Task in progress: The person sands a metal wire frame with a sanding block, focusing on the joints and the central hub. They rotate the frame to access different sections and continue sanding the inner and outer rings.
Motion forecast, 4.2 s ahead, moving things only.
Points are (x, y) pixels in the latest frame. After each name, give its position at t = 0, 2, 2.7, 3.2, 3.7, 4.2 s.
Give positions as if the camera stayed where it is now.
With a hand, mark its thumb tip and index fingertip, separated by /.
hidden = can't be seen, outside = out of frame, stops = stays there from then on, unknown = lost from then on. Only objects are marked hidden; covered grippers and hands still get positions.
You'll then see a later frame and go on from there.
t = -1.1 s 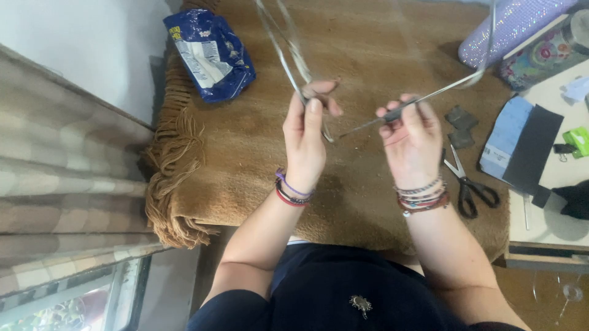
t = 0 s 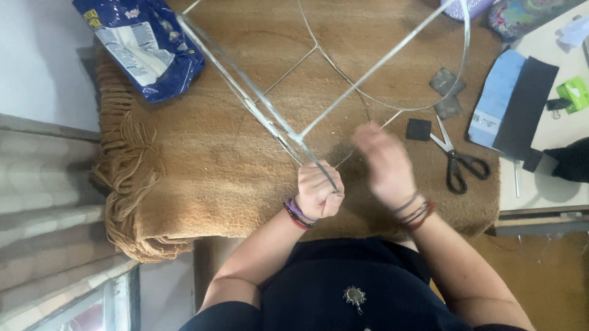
metal wire lampshade frame: (327, 64) (313, 42) (330, 67) (327, 59) (323, 59) (376, 60)
left hand: (341, 195)/(337, 202) (295, 164)/(308, 194) (325, 186)/(328, 203) (313, 161)/(321, 190) (309, 154)/(320, 185) (368, 187)/(348, 185)
right hand: (372, 149)/(354, 137) (367, 154)/(351, 129) (336, 180)/(330, 177) (347, 160)/(336, 148) (321, 183)/(311, 173) (412, 150)/(400, 136)

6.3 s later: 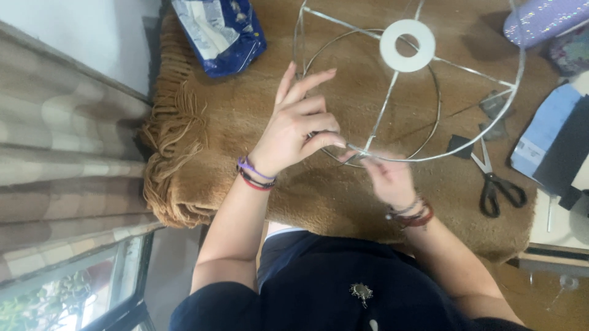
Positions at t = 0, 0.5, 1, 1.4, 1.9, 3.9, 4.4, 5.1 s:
metal wire lampshade frame: (394, 69) (394, 69) (396, 69) (407, 60) (434, 53) (381, 87) (383, 91) (409, 115)
small dark sandpaper piece: (357, 158) (354, 159) (350, 162) (370, 162) (433, 135) hidden (415, 161) (490, 141)
left hand: (347, 141)/(336, 135) (350, 144)/(335, 136) (348, 144)/(332, 137) (390, 133)/(371, 120) (394, 164)/(367, 140) (418, 218)/(380, 190) (415, 219)/(378, 189) (361, 197)/(328, 171)
right hand: (363, 158)/(347, 157) (360, 161)/(350, 154) (359, 164)/(349, 156) (367, 161)/(356, 156) (448, 123)/(434, 109) (411, 188)/(399, 173) (418, 184)/(409, 164) (502, 151)/(493, 145)

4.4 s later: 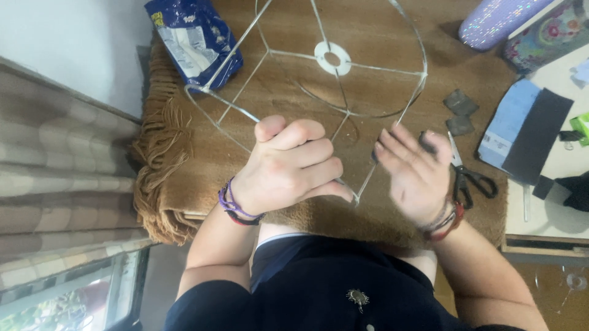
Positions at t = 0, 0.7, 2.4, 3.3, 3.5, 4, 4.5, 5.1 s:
metal wire lampshade frame: (313, 85) (350, 103) (362, 97) (362, 90) (311, 86) (351, 86) (357, 81) (359, 87)
small dark sandpaper piece: (376, 154) (413, 122) (343, 135) (394, 126) (397, 137) (401, 153) (376, 153) (371, 158)
left hand: (350, 194)/(323, 172) (307, 180)/(281, 161) (322, 156)/(302, 142) (359, 162)/(333, 141) (389, 148)/(383, 109) (378, 167)/(356, 158) (366, 159)/(352, 151) (368, 158)/(345, 157)
right hand: (382, 177)/(371, 158) (424, 130)/(415, 126) (384, 135)/(350, 133) (404, 134)/(385, 127) (399, 125)/(392, 115) (404, 155)/(400, 148) (382, 160)/(377, 151) (384, 158)/(372, 155)

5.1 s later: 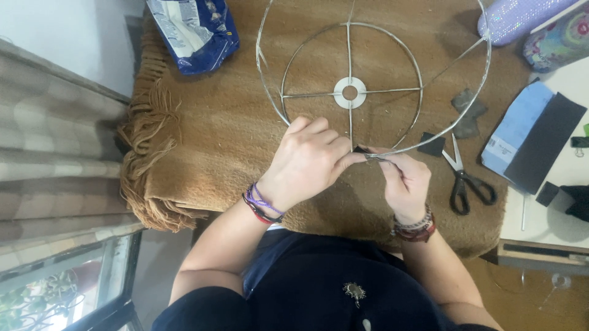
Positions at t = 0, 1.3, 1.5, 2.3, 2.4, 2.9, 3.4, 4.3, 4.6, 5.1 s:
metal wire lampshade frame: (363, 72) (341, 76) (342, 79) (362, 91) (355, 86) (334, 79) (333, 81) (333, 81) (330, 76) (392, 43)
small dark sandpaper piece: (370, 154) (374, 143) (357, 144) (366, 149) (376, 156) (363, 167) (328, 172) (460, 118) (463, 95) (479, 149)
left hand: (367, 157)/(342, 154) (288, 149)/(267, 125) (225, 139)/(213, 115) (259, 101)/(278, 111) (258, 96)/(277, 106) (267, 81)/(254, 75) (292, 64)/(265, 39) (256, 65)/(258, 54) (238, 72)/(254, 56) (257, 82)/(267, 64)
right hand: (384, 154)/(372, 150) (386, 147)/(376, 141) (367, 144)/(358, 139) (378, 143)/(370, 141) (389, 151)/(382, 149) (373, 166)/(368, 169) (336, 166)/(339, 163) (474, 117)/(459, 98) (471, 93)/(468, 98) (490, 146)/(480, 153)

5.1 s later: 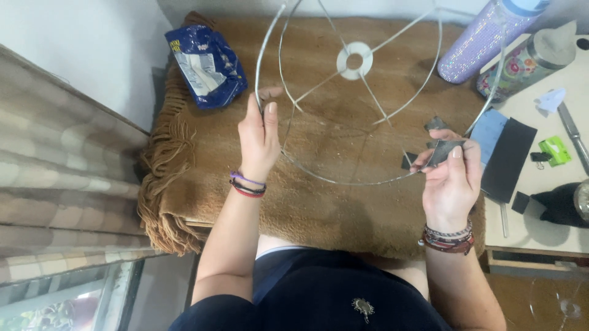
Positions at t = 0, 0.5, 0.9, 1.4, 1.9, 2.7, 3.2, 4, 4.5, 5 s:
metal wire lampshade frame: (366, 74) (368, 60) (363, 94) (345, 98) (344, 104) (347, 102) (349, 94) (330, 113) (326, 117) (340, 110)
small dark sandpaper piece: (445, 152) (439, 151) (456, 148) (409, 170) (385, 168) (391, 164) (457, 108) (438, 130) (419, 142) (409, 166)
left hand: (269, 104)/(276, 92) (272, 118)/(276, 103) (279, 140)/(282, 124) (283, 151)/(305, 154) (293, 154)/(307, 158) (291, 87)/(279, 64) (271, 105)/(280, 111) (255, 94)/(271, 95) (288, 114)/(259, 103) (301, 114)/(284, 102)
right hand: (452, 149)/(446, 156) (447, 147)/(441, 149) (462, 147)/(455, 148) (420, 168)/(415, 164) (392, 162)/(384, 158) (398, 159)/(392, 154) (465, 110)/(458, 114) (433, 134)/(429, 127) (428, 138)/(418, 138) (417, 165)/(410, 161)

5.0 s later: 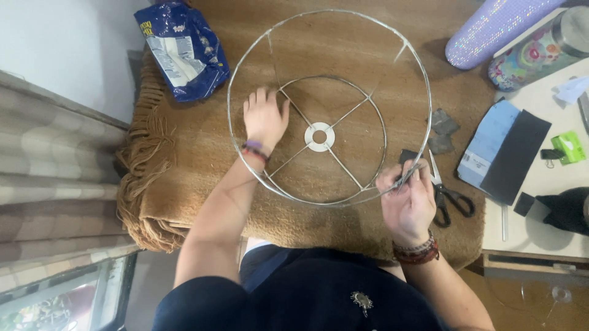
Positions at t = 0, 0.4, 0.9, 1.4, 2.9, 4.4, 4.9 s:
metal wire lampshade frame: (324, 121) (314, 118) (319, 115) (319, 115) (291, 118) (244, 196) (303, 106)
small dark sandpaper piece: (407, 173) (399, 186) (410, 206) (396, 163) (406, 148) (463, 75) (344, 130)
left hand: (292, 104)/(273, 91) (318, 123)/(324, 93) (318, 124)/(324, 93) (312, 107)/(313, 72) (283, 84)/(289, 78) (248, 91)/(252, 82) (313, 182)/(314, 168)
right hand: (415, 172)/(408, 167) (406, 182)/(396, 180) (416, 203)/(409, 204) (405, 156)/(397, 161) (415, 144)/(409, 145) (476, 69)/(476, 77) (357, 119)/(359, 114)

